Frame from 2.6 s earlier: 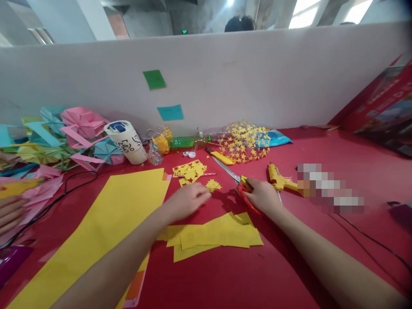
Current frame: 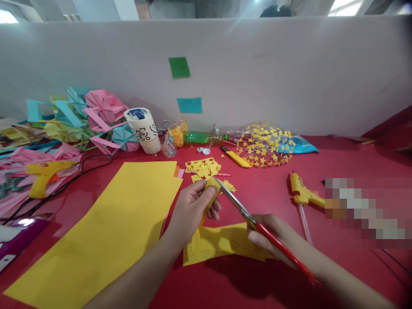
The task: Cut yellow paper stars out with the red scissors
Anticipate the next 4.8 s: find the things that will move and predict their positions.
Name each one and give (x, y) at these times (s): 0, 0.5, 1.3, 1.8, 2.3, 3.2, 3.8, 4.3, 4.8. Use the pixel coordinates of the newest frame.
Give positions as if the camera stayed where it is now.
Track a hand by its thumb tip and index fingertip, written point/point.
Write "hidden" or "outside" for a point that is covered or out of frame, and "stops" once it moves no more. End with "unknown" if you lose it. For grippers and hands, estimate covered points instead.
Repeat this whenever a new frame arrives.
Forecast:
yellow paper strip with drawn stars: (203, 212) (204, 211) (200, 212) (196, 213) (195, 214) (221, 220) (232, 219) (231, 219) (200, 209)
left hand: (216, 187)/(218, 196) (217, 188)/(220, 196) (216, 187)/(217, 198) (215, 188)/(215, 199) (214, 189)/(211, 204) (214, 188)/(217, 202) (216, 190)/(217, 207) (216, 189)/(219, 206) (211, 183)/(215, 194)
right hand: (245, 234)/(262, 243) (244, 231)/(260, 247) (246, 235)/(263, 245) (247, 231)/(265, 246) (246, 233)/(263, 247) (247, 235)/(263, 247) (247, 233)/(263, 252) (246, 234)/(261, 253) (244, 236)/(263, 246)

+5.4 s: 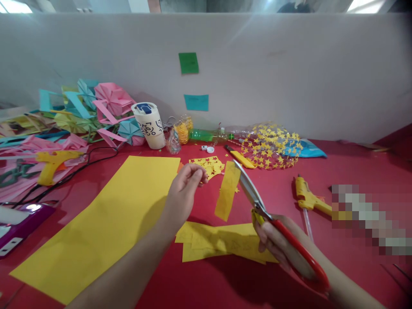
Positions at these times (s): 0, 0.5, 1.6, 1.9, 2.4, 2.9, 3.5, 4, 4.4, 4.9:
red-handled scissors: (263, 213) hidden (249, 231) (250, 230) (254, 227) stops
yellow paper strip with drawn stars: (227, 190) hidden (187, 225) (185, 225) (175, 203) (175, 200) (169, 186) (166, 177) (168, 177) (171, 197)

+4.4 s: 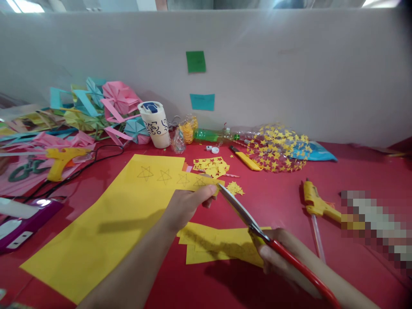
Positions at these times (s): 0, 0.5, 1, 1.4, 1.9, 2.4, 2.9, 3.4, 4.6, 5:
yellow paper strip with drawn stars: (174, 178) (177, 199) (180, 219) (180, 215) (180, 213) (178, 194) (193, 152) (203, 151) (219, 147) (221, 149)
left hand: (212, 186)/(210, 203) (219, 185)/(219, 208) (224, 186)/(223, 207) (222, 186)/(223, 209) (221, 186)/(225, 208) (216, 185)/(220, 205) (211, 180)/(214, 190) (211, 181)/(213, 190) (217, 181)/(217, 191) (215, 181)/(216, 190)
right hand: (257, 244)/(265, 266) (259, 245)/(266, 265) (257, 247)/(262, 270) (253, 243)/(257, 265) (255, 244)/(256, 263) (252, 241)/(262, 264) (255, 243)/(269, 265) (256, 244)/(267, 268) stops

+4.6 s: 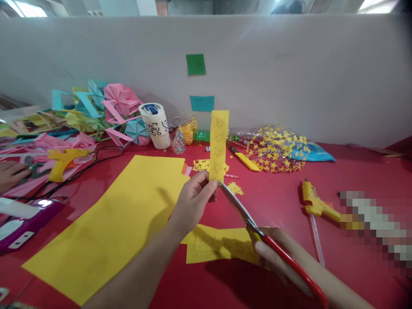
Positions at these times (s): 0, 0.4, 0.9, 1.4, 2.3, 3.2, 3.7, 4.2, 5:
red-handled scissors: (256, 229) (257, 231) (257, 231) (257, 230) (256, 229) (256, 227) (260, 212) (263, 225) (261, 235)
yellow paper strip with drawn stars: (218, 148) (220, 150) (222, 149) (222, 149) (222, 151) (219, 152) (219, 145) (215, 156) (194, 169)
left hand: (216, 181)/(217, 190) (215, 181)/(215, 190) (215, 182)/(216, 191) (216, 182)/(214, 192) (216, 182)/(212, 192) (215, 183)/(214, 193) (220, 178)/(220, 185) (220, 185)/(221, 192) (219, 191)/(219, 201)
right hand: (253, 242)/(265, 262) (258, 243)/(264, 264) (250, 242)/(268, 264) (250, 241)/(268, 261) (249, 239)/(269, 260) (249, 240)/(265, 254) (258, 224)/(273, 239) (256, 241)/(274, 244) (258, 251)/(270, 269)

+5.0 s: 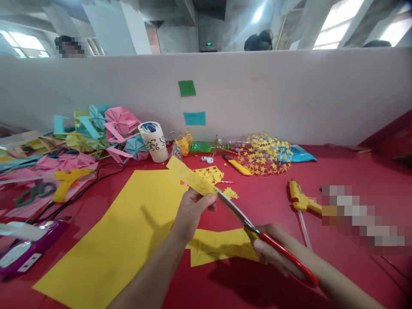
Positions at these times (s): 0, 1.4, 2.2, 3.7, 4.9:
yellow paper strip with drawn stars: (192, 178) (195, 181) (211, 174) (226, 184) (221, 190)

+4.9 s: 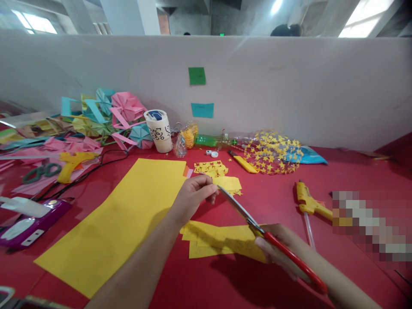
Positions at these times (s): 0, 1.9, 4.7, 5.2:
yellow paper strip with drawn stars: (227, 185) (223, 178) (247, 209) (228, 207)
right hand: (249, 243)/(266, 253) (246, 244)/(258, 257) (249, 239)/(273, 264) (249, 243)/(266, 256)

